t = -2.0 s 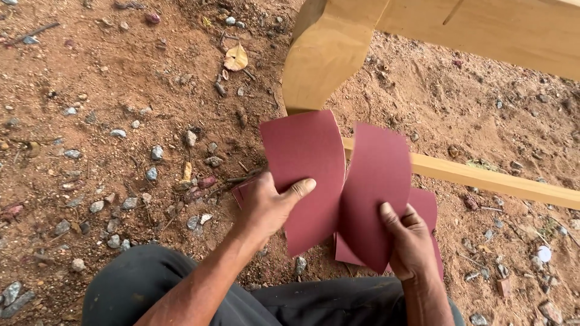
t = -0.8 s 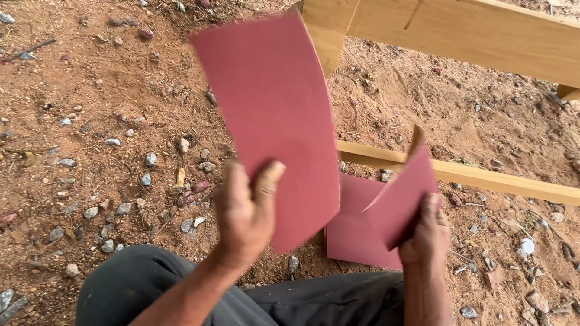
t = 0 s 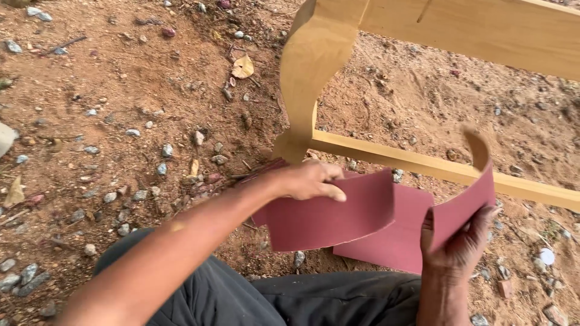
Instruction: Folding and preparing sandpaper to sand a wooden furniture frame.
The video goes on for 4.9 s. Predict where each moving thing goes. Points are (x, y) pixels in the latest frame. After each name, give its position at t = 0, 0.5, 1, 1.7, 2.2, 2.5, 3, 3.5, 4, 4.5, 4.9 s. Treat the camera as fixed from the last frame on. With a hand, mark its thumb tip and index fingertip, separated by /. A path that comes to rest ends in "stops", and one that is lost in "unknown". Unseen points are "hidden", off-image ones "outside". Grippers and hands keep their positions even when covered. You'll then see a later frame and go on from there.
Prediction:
maroon sandpaper strip: (331, 214) (335, 229) stops
maroon sandpaper strip: (468, 199) (406, 191) (372, 183) (373, 253) (330, 192) (315, 173) (314, 198) (314, 200) stops
left hand: (343, 200)/(343, 189) (372, 178)/(357, 175) (378, 225)/(349, 218) (317, 176)/(316, 171) (293, 150)/(307, 154) (299, 157)/(301, 146) (309, 174)/(305, 152) (310, 174)/(304, 154) (310, 175)/(307, 156) stops
right hand: (496, 209)/(472, 200) (426, 190)/(424, 181) (379, 199)/(384, 181) (364, 225)/(376, 224) (343, 199)/(344, 194) (326, 172)/(344, 157) (342, 176)/(346, 153) (346, 180)/(346, 164) (345, 181)/(346, 168) (344, 179)/(356, 154) (341, 182)/(358, 149)

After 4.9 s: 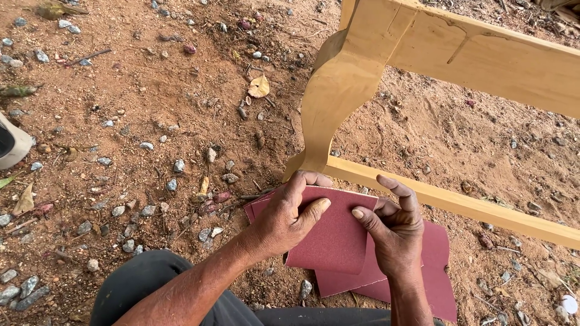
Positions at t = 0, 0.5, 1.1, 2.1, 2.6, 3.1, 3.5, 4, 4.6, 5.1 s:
maroon sandpaper strip: (331, 232) (331, 229) (332, 230) (318, 239) (324, 187) (334, 193) (328, 189) (327, 183) (322, 171) (298, 167)
left hand: (325, 204)/(324, 185) (326, 204)/(325, 186) (328, 203)/(325, 187) (325, 217)/(317, 198) (302, 169)/(298, 179) (310, 176)/(304, 188) (303, 170)/(298, 183) (299, 164)/(294, 173) (287, 151)/(283, 162) (253, 147)/(262, 145)
right hand: (360, 211)/(379, 179) (364, 210)/(375, 191) (365, 209)/(375, 198) (342, 216)/(345, 216) (358, 209)/(379, 174) (341, 211)/(344, 197) (346, 206)/(346, 201) (344, 206)/(341, 202) (331, 214)/(325, 219) unknown

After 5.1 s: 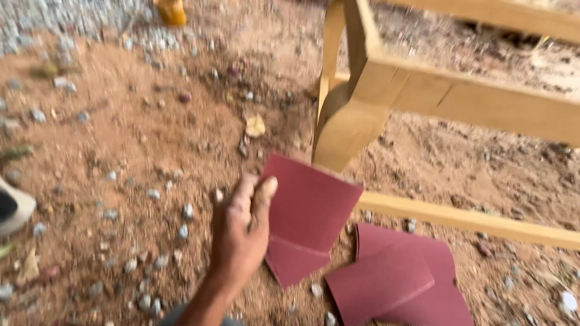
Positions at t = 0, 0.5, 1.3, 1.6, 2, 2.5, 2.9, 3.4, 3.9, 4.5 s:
maroon sandpaper strip: (310, 204) (328, 221) (338, 238) (335, 242) (333, 234) (325, 220) (327, 221) (332, 274) (341, 261) (347, 266)
left hand: (266, 189)/(272, 186) (291, 201)/(292, 211) (312, 221)/(306, 226) (313, 219)/(305, 228) (309, 215)/(303, 223) (295, 203)/(292, 218) (294, 209)/(293, 221) (351, 264)/(337, 236) (354, 261)/(338, 262) (348, 256)/(337, 263)

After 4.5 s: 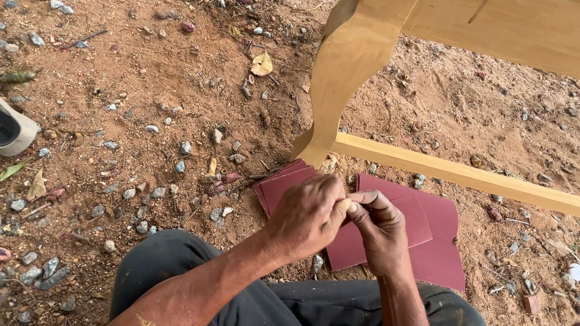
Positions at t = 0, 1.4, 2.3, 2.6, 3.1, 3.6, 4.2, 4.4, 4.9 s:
maroon sandpaper strip: (344, 208) (326, 207) (318, 233) (317, 228) (327, 219) (318, 211) (333, 215) (331, 214) (331, 228)
left hand: (347, 199)/(335, 204) (336, 169)/(323, 176) (342, 197)/(327, 192) (336, 199)/(327, 198) (338, 189)/(330, 192) (313, 160)/(320, 174) (328, 172)/(341, 157) (325, 166)/(337, 152) (322, 187)/(335, 160)
right hand: (349, 208)/(344, 200) (354, 203)/(354, 200) (350, 200)/(345, 202) (346, 203)/(342, 205) (356, 203)/(351, 197) (362, 199)/(359, 195) (364, 196)/(364, 189) (358, 199)/(355, 191) (375, 198)/(367, 188)

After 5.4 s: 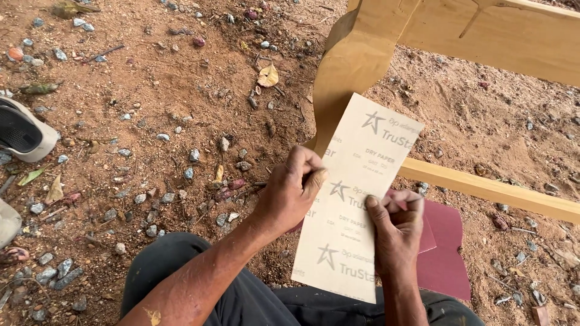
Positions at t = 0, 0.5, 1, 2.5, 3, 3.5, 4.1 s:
maroon sandpaper strip: (355, 197) (363, 209) (323, 248) (359, 211) (362, 211) (361, 209) (360, 216)
left hand: (325, 173)/(315, 168) (340, 213)/(352, 180) (341, 215)/(354, 163) (333, 202)/(324, 187) (342, 193)/(335, 158) (347, 197)/(330, 151) (343, 192)/(338, 161)
right hand: (373, 204)/(384, 195) (370, 212)/(419, 170) (332, 249)/(366, 177) (378, 211)/(378, 200) (388, 208)/(379, 194) (375, 212)/(372, 195) (377, 213)/(365, 199)

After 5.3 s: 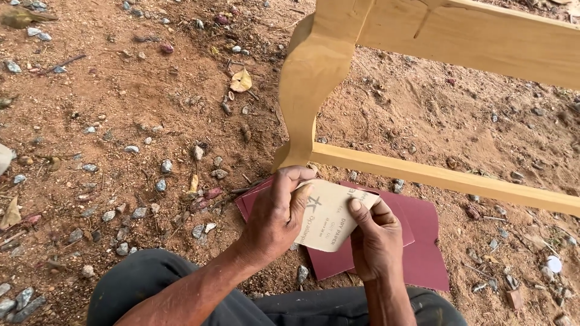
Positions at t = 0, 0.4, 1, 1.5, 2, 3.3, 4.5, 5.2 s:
maroon sandpaper strip: (328, 216) (325, 216) (338, 208) (352, 201) (330, 197) (319, 184) (315, 181) (334, 207)
left hand: (309, 188)/(308, 175) (305, 185)/(302, 171) (313, 195)/(309, 174) (319, 198)/(316, 191) (308, 185)/(304, 185) (296, 171)/(293, 168) (286, 173)/(281, 168) (314, 195)/(304, 190)
right hand: (356, 204)/(356, 195) (348, 210)/(347, 199) (346, 206)/(351, 194) (366, 201)/(365, 191) (337, 207)/(340, 197) (338, 202)/(328, 207) (329, 220)/(327, 211) (372, 197)/(372, 199)

